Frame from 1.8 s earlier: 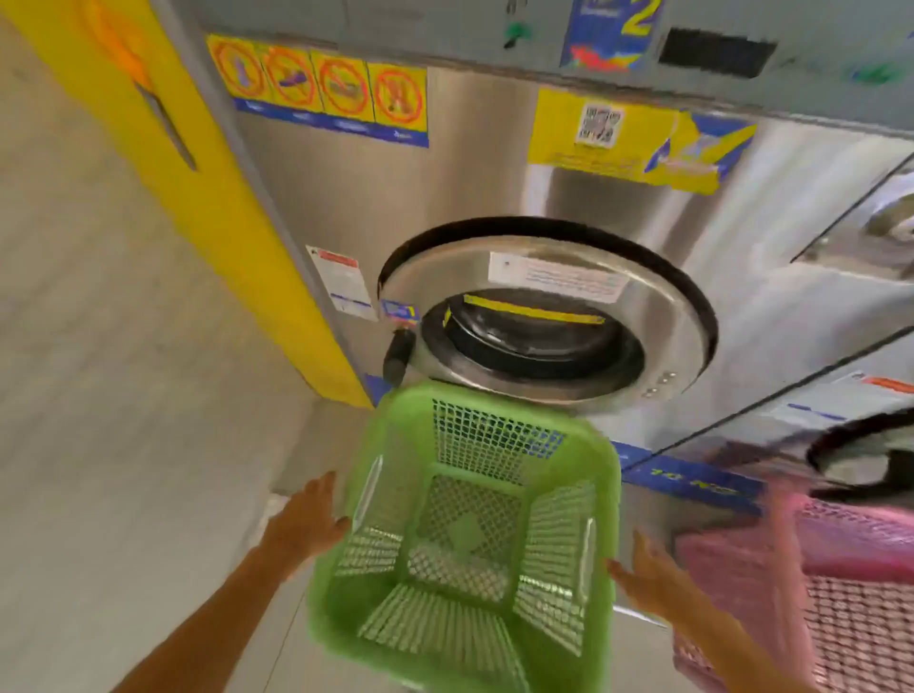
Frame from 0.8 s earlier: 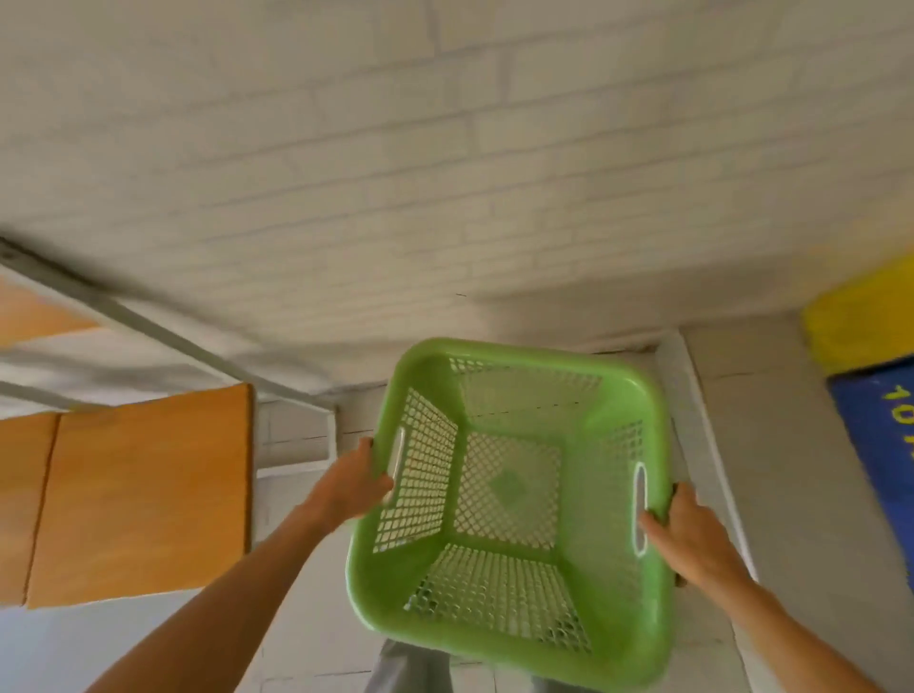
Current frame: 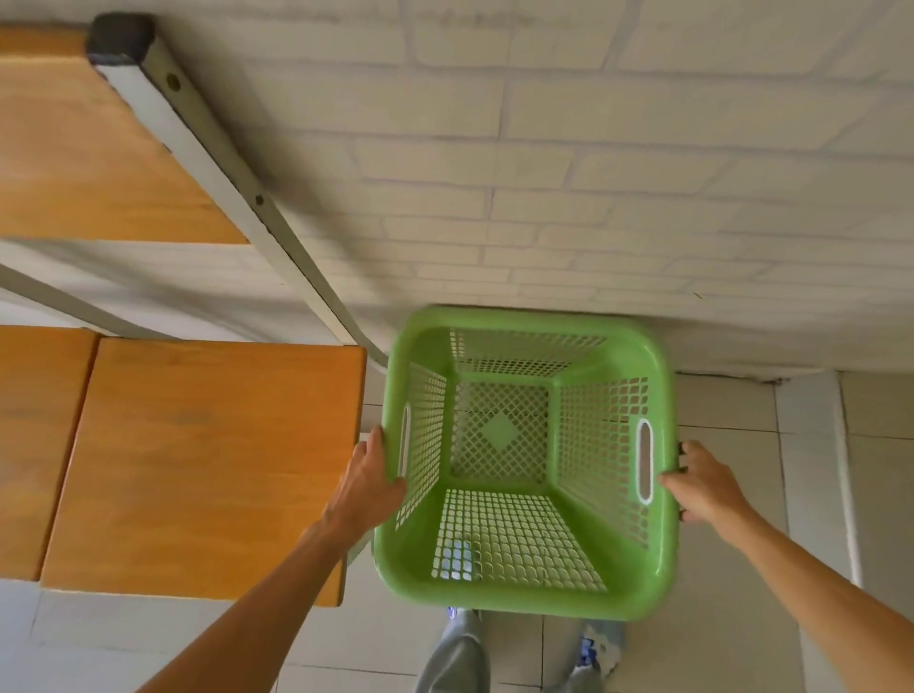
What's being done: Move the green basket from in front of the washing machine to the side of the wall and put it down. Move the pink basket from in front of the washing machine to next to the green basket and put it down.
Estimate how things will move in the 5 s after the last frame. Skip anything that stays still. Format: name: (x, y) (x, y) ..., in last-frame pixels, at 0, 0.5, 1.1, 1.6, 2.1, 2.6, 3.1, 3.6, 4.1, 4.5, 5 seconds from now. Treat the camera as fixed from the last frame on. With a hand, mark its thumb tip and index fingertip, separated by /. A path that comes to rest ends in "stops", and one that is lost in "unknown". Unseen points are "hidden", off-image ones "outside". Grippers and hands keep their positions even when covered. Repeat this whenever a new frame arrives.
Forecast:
pink laundry basket: outside outside outside outside outside outside outside outside outside outside (863, 502)
left hand: (396, 484)/(383, 438) (519, 539)/(447, 387) unknown
right hand: (666, 482)/(670, 457) (885, 574)/(897, 507) unknown

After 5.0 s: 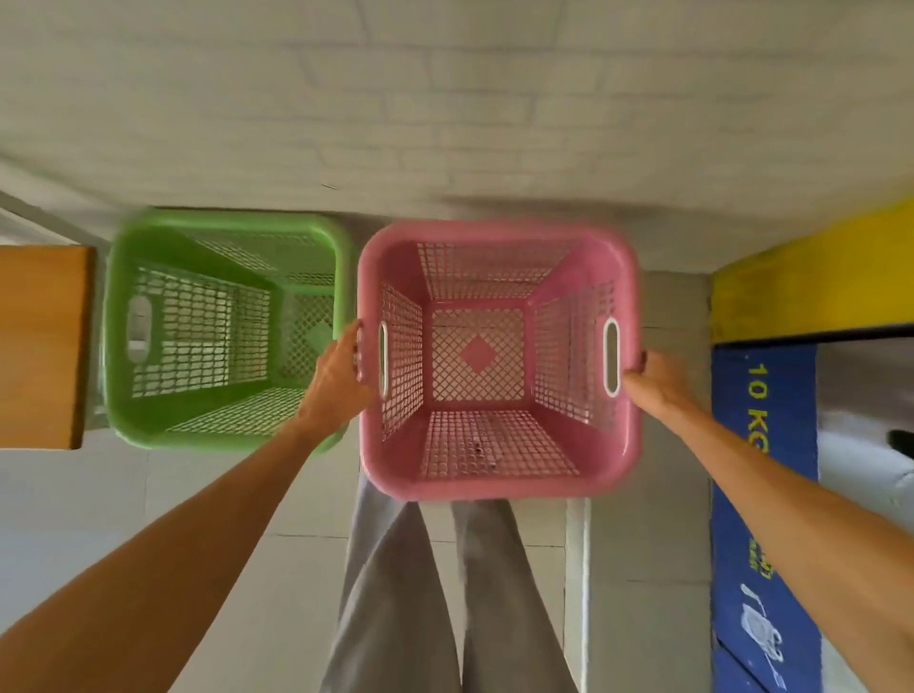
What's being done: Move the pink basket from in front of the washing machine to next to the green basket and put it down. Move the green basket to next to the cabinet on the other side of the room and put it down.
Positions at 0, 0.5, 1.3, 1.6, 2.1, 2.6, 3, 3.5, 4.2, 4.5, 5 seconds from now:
green laundry basket: (228, 329) (228, 329) (228, 329) (228, 329) (228, 329) (233, 339) (98, 470) outside outside outside outside
pink laundry basket: (494, 359) (480, 335) (456, 335) stops
left hand: (374, 385)/(366, 325) (377, 353)/(367, 305) (345, 332)/(324, 292) (227, 338)/(201, 303) (120, 360)/(89, 329) (95, 343)/(77, 303) outside outside unknown
right hand: (628, 377)/(620, 376) (598, 361)/(598, 358) (523, 309)/(542, 283) (412, 303)/(431, 276) (304, 338)/(343, 303) (325, 349)/(348, 327) (167, 410)/(221, 400) outside unknown

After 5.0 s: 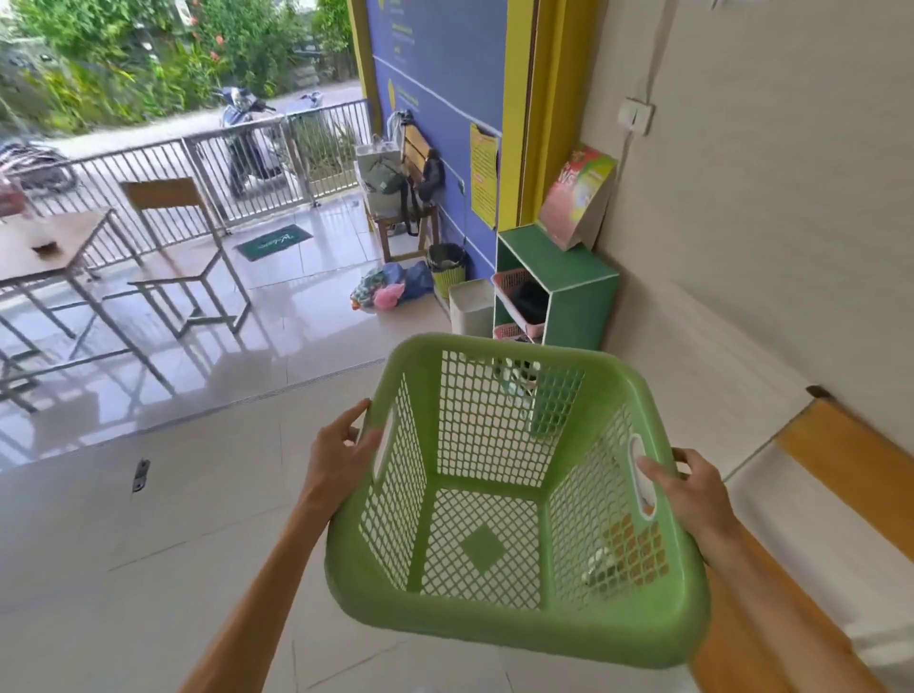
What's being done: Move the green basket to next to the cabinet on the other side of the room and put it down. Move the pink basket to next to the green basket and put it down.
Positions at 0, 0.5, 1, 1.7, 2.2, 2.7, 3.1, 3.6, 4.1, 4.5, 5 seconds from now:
green laundry basket: (507, 500) (569, 379) (603, 382) (598, 426) (602, 419) (596, 429) stops
left hand: (377, 423)/(368, 394) (503, 312)/(510, 291) (561, 320)/(581, 310) (565, 381)/(571, 372) (577, 375)/(579, 368) (599, 320)/(609, 312) (615, 326)/(645, 317) (739, 469)/(816, 472) outside unknown
right hand: (638, 455)/(655, 454) (672, 387)/(686, 396) (661, 426)/(673, 431) (629, 475)/(637, 475) (630, 444)/(651, 455) (649, 363)/(663, 384) (674, 406)/(698, 442) outside unknown

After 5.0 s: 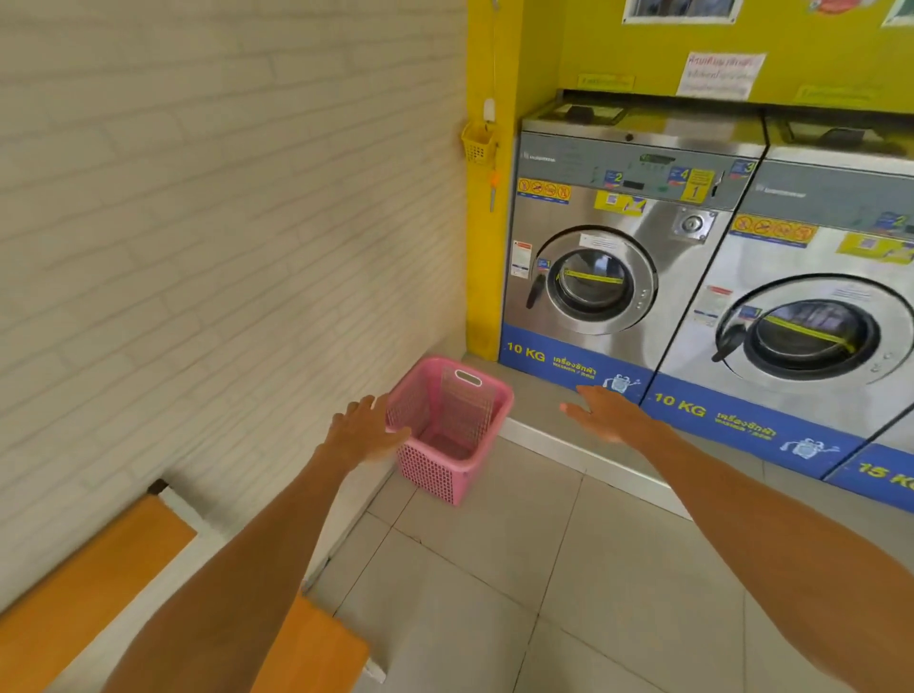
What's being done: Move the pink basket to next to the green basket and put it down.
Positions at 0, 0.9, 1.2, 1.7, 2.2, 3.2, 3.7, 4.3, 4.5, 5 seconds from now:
pink laundry basket: (447, 426) (447, 426) (447, 426) (444, 424) (446, 419) outside outside hidden hidden hidden
left hand: (410, 430)/(386, 396) (435, 376)/(404, 379) (439, 414)/(414, 416) (431, 438)/(404, 445) (420, 425)/(398, 433) outside unknown
right hand: (563, 406)/(583, 393) (504, 314)/(505, 307) (494, 349)/(495, 342) (477, 377)/(473, 370) (454, 353)/(454, 352) (460, 656)/(434, 678) outside unknown

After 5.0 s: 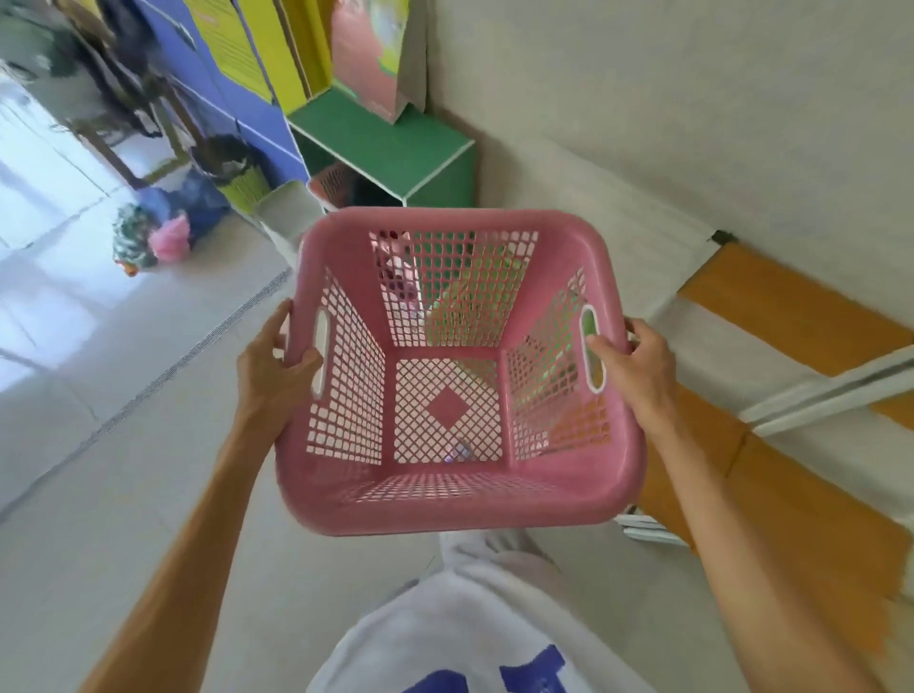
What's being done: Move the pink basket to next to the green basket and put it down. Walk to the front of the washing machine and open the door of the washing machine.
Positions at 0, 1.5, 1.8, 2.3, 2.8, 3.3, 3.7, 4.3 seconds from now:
pink laundry basket: (457, 374) (506, 358) (505, 366) (501, 367) (513, 361) stops
left hand: (310, 350)/(287, 295) (446, 269)/(455, 257) (451, 284)/(456, 267) (450, 290)/(447, 265) (485, 232)/(475, 208) (460, 229)/(468, 202) (516, 275)/(547, 261) outside
right hand: (590, 333)/(600, 325) (554, 342)/(566, 346) (550, 354)/(559, 358) (547, 351)/(565, 355) (541, 295)/(561, 305) (506, 279)/(537, 292) (601, 407)/(628, 430) outside

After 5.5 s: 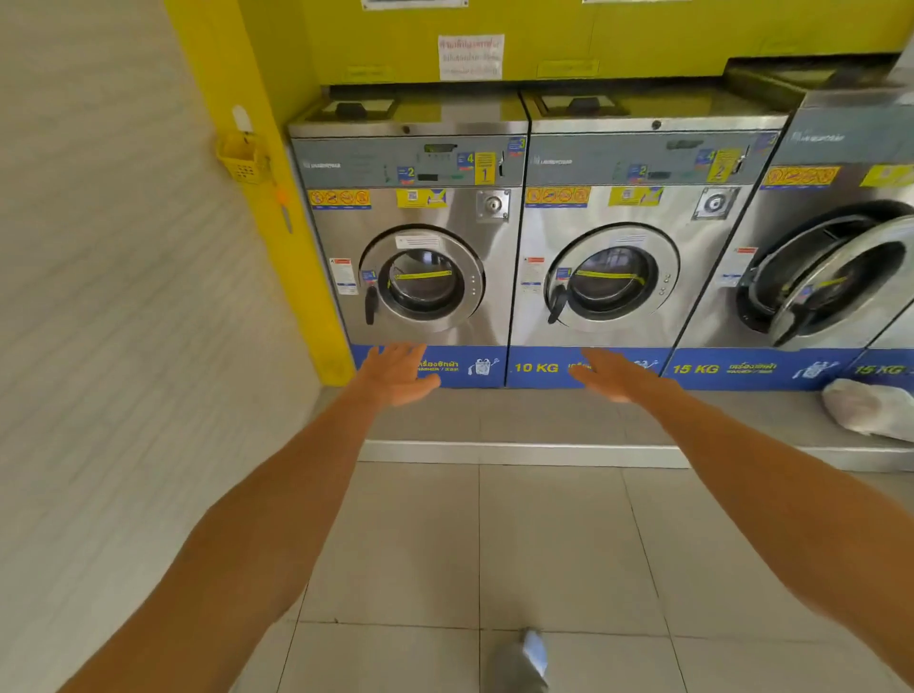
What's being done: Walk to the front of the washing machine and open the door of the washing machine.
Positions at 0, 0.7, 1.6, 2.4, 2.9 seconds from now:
round steel washing machine door: (611, 276) (611, 276) (618, 280) (624, 294) (660, 305)
left hand: (434, 378)/(418, 360) (481, 259)/(470, 246) (540, 280)/(544, 270) (540, 276)/(541, 261) (550, 269)/(547, 252)
right hand: (573, 368)/(584, 352) (563, 265)/(570, 265) (558, 287)/(564, 291) (596, 323)/(599, 321) (658, 327)/(666, 332)

